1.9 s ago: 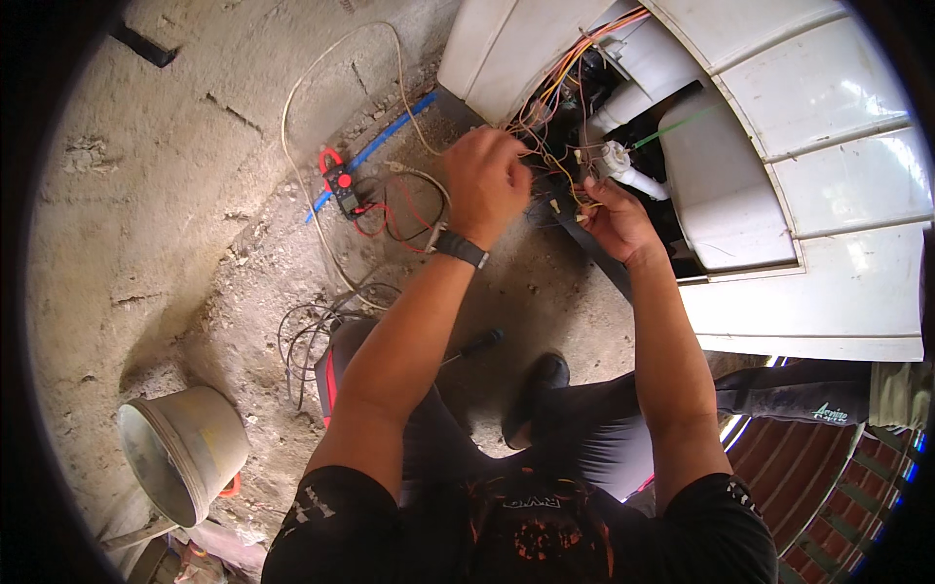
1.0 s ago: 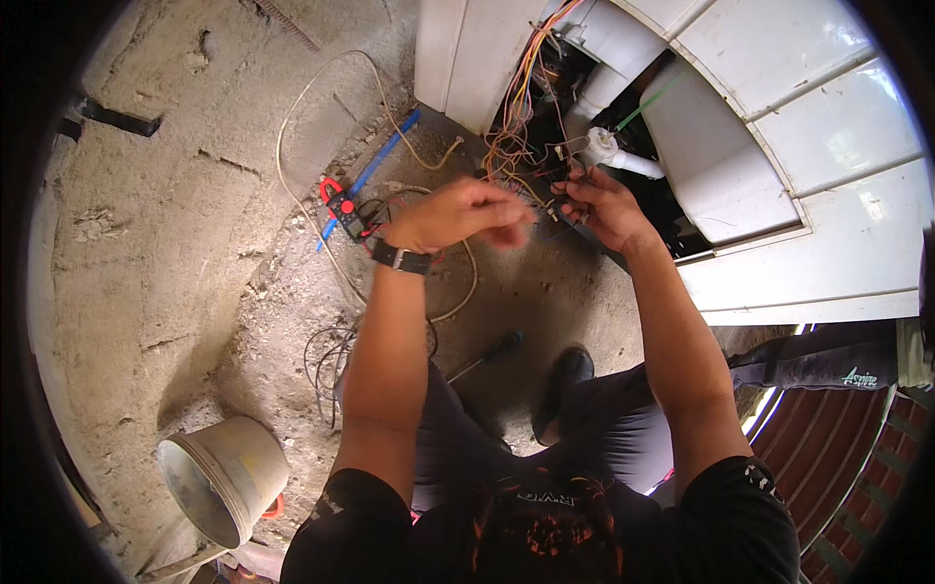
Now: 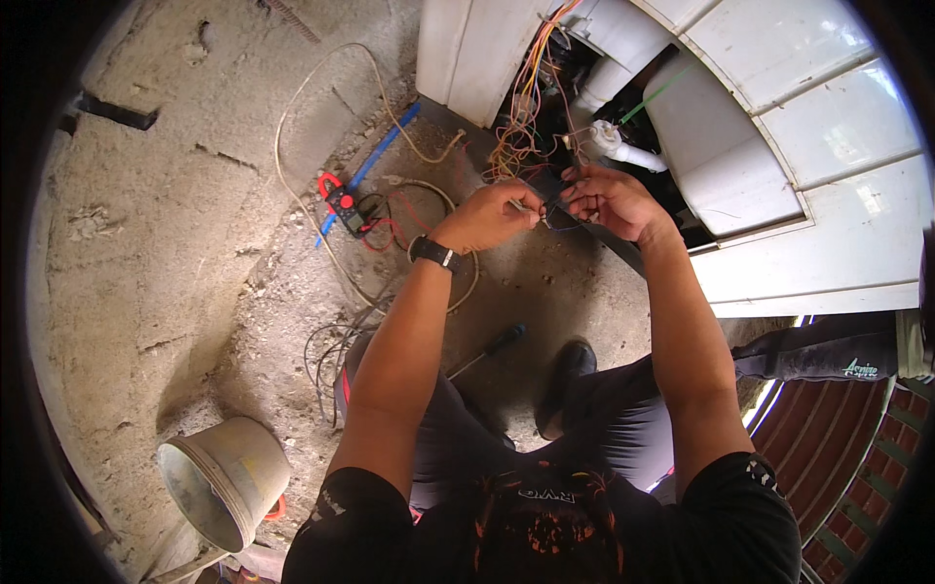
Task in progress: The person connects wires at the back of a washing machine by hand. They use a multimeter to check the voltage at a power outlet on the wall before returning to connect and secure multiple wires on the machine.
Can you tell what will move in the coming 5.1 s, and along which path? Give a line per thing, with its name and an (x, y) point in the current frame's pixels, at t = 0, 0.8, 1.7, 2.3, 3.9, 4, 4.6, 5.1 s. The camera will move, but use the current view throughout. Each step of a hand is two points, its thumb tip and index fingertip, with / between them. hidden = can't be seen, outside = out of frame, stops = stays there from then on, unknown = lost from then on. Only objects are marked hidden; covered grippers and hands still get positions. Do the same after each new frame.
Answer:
left hand: (538, 219)/(539, 213) (474, 171)/(493, 173) (448, 173)/(453, 161) (465, 160)/(475, 157) (458, 167)/(466, 158) (455, 163)/(463, 153) (466, 177)/(469, 159) (461, 171)/(460, 160)
right hand: (583, 186)/(567, 175) (578, 171)/(568, 166) (568, 204)/(561, 181) (574, 194)/(571, 182) (601, 196)/(592, 172) (603, 191)/(593, 167) (581, 234)/(574, 228) (575, 243)/(572, 234)

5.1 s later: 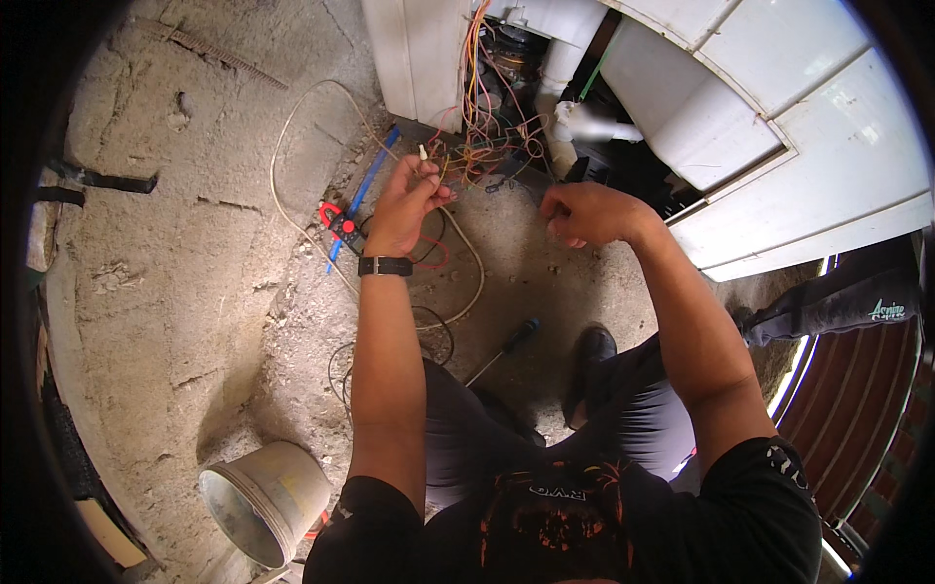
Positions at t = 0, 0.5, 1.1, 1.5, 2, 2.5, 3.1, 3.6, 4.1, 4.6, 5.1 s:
left hand: (436, 178)/(433, 169) (424, 172)/(423, 165) (430, 173)/(432, 166) (433, 175)/(438, 167) (445, 199)/(448, 197) (438, 208)/(441, 211) (437, 214)/(434, 219) (428, 193)/(435, 189) (446, 186)/(452, 171) (530, 202)/(521, 181) (467, 193)/(454, 174)
right hand: (558, 227)/(556, 219) (574, 218)/(570, 217) (566, 225)/(561, 225) (577, 197)/(564, 192) (542, 231)/(536, 222) (466, 236)/(472, 225) (460, 228)/(476, 210) (489, 222)/(484, 210) (532, 176)/(522, 168) (545, 170)/(550, 172) (591, 108)/(579, 122)

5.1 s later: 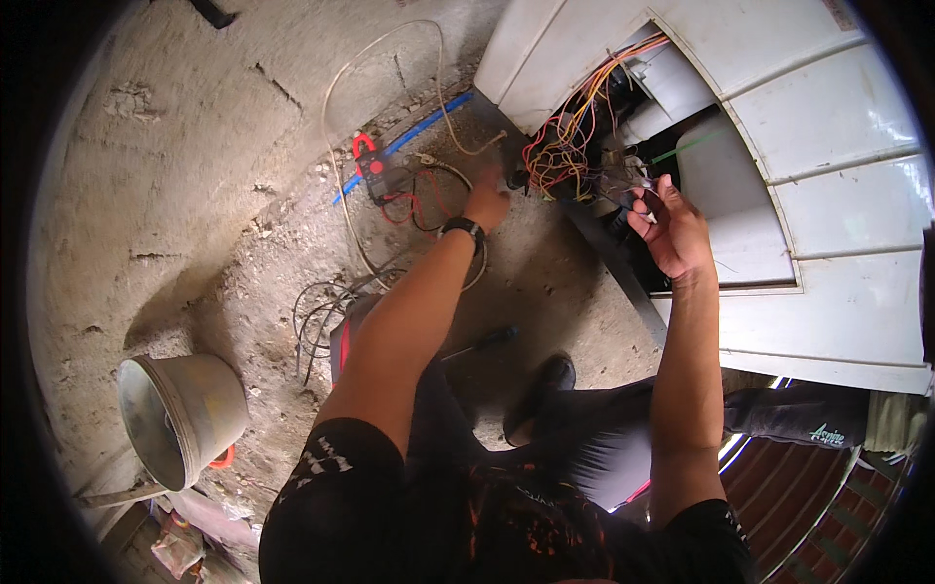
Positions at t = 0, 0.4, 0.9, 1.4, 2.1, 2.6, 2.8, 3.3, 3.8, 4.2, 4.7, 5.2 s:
black cylindrical capacitor: (517, 180) (538, 246) (567, 278) (555, 276) (561, 276) (526, 256) (521, 248) (508, 231) (496, 214) (484, 216) (468, 219) (455, 225)
left hand: (505, 188)/(501, 166) (555, 212)/(547, 215) (576, 210)/(567, 221) (567, 207)/(557, 223) (568, 209)/(558, 225) (539, 216)/(532, 224) (512, 213)/(512, 205) (520, 216)/(526, 211) (492, 154)/(506, 171) (483, 150)/(497, 166) (490, 172)/(490, 170) (480, 190)/(483, 188)
right hand: (669, 178)/(651, 183) (672, 173)/(654, 178) (667, 158)/(647, 164) (663, 155)/(646, 162) (665, 157)/(647, 164) (667, 159)/(652, 167) (674, 160)/(658, 169) (684, 162)/(671, 167) (688, 166)/(679, 168) (686, 167)/(677, 166) (674, 166)/(667, 165) (676, 168)/(671, 168)

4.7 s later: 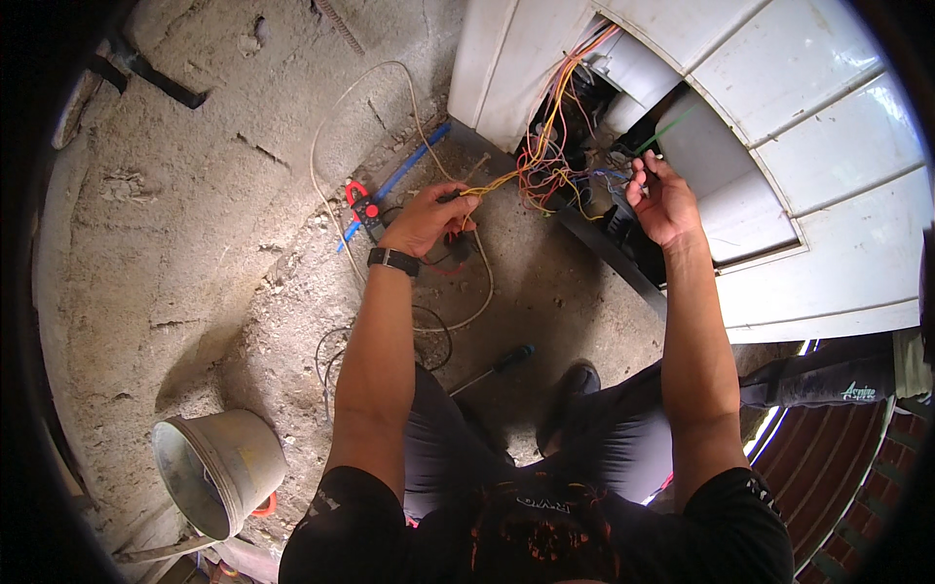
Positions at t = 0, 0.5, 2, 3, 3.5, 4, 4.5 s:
bundle of multicolored wires: (545, 171) (541, 172) (511, 160) (505, 157) (505, 156) (509, 160) (494, 154)
black cylindrical capacitor: (460, 248) (447, 255) (426, 228) (434, 219) (438, 217) (442, 217) (430, 219)
left hand: (476, 199)/(477, 196) (470, 218)/(473, 215) (403, 174)/(412, 182) (391, 163)/(404, 167) (387, 162)/(401, 165) stops
right hand: (653, 155)/(647, 155) (656, 155)/(651, 157) (648, 163)/(643, 160) (646, 151)/(637, 144) (627, 207)/(620, 205) (547, 174)/(528, 178) (537, 161)/(534, 164)

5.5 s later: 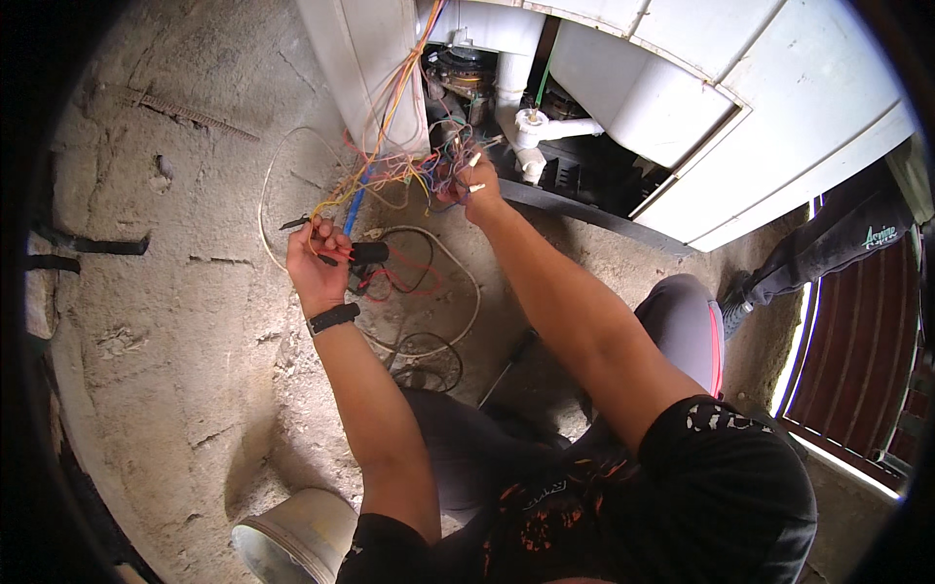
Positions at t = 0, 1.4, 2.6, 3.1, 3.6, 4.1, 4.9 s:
bundle of multicolored wires: (409, 169) (439, 156) (458, 169) (485, 156) (470, 153) (487, 167) (479, 165)
black cylindrical capacitor: (370, 253) (384, 241) (429, 244) hidden hidden hidden hidden
left hand: (306, 224)/(316, 223) (359, 212)/(359, 204) (419, 225)/(406, 214) (481, 183)/(485, 198) (415, 155)/(428, 156) (514, 221)/(509, 228) (472, 199)/(482, 193)
right hand: (446, 159)/(452, 147) (484, 176)/(498, 151) (526, 206)/(523, 195) (531, 192)/(535, 199) (524, 216)/(520, 212) (544, 229)/(536, 221) (553, 208)/(526, 205)

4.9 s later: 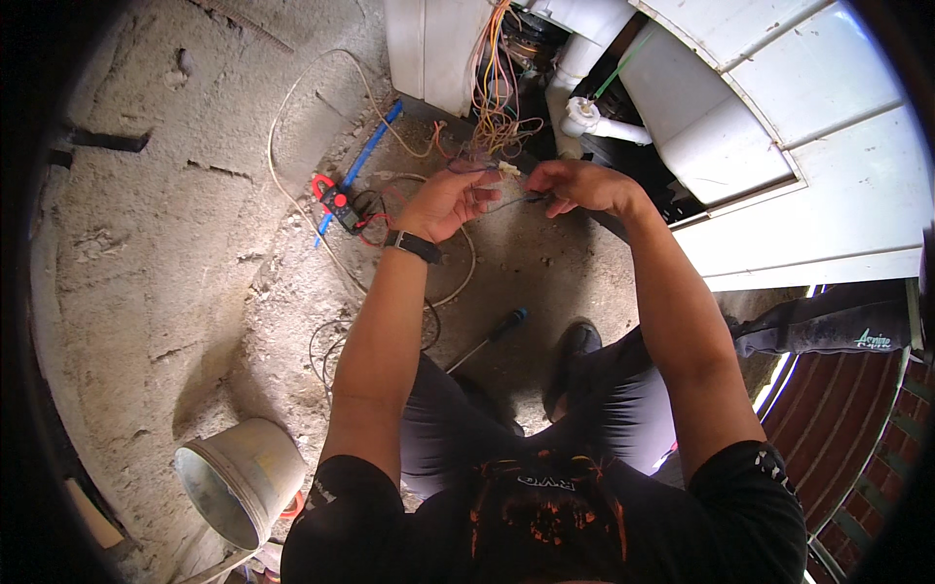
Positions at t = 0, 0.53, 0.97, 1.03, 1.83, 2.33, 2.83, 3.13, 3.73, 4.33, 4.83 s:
bundle of multicolored wires: (495, 139) (501, 139) (508, 140) (510, 141) (518, 141) (504, 142) (496, 144) (502, 143) (501, 133) (479, 140) (470, 140)
black cylindrical capacitor: hidden hidden hidden hidden hidden (439, 220) (421, 238) (421, 231) (421, 218) (393, 231) (402, 242)
left hand: (480, 173)/(491, 168) (496, 181)/(507, 183) (481, 156)/(482, 151) (473, 153)/(474, 145) (506, 174)/(495, 150) (458, 184)/(465, 179) (438, 207)/(449, 208) (436, 195)/(454, 183) (406, 174)/(423, 166) (391, 185)/(394, 192) (410, 215)/(412, 219)
right hand: (560, 202)/(533, 191) (527, 222)/(522, 197) (536, 207)/(542, 203) (539, 202)/(545, 196) (555, 215)/(553, 204) (561, 211)/(550, 201) (562, 173)/(555, 175) (567, 168)/(567, 171) (571, 183)/(580, 181) (629, 154)/(615, 162) (657, 163)/(633, 170)

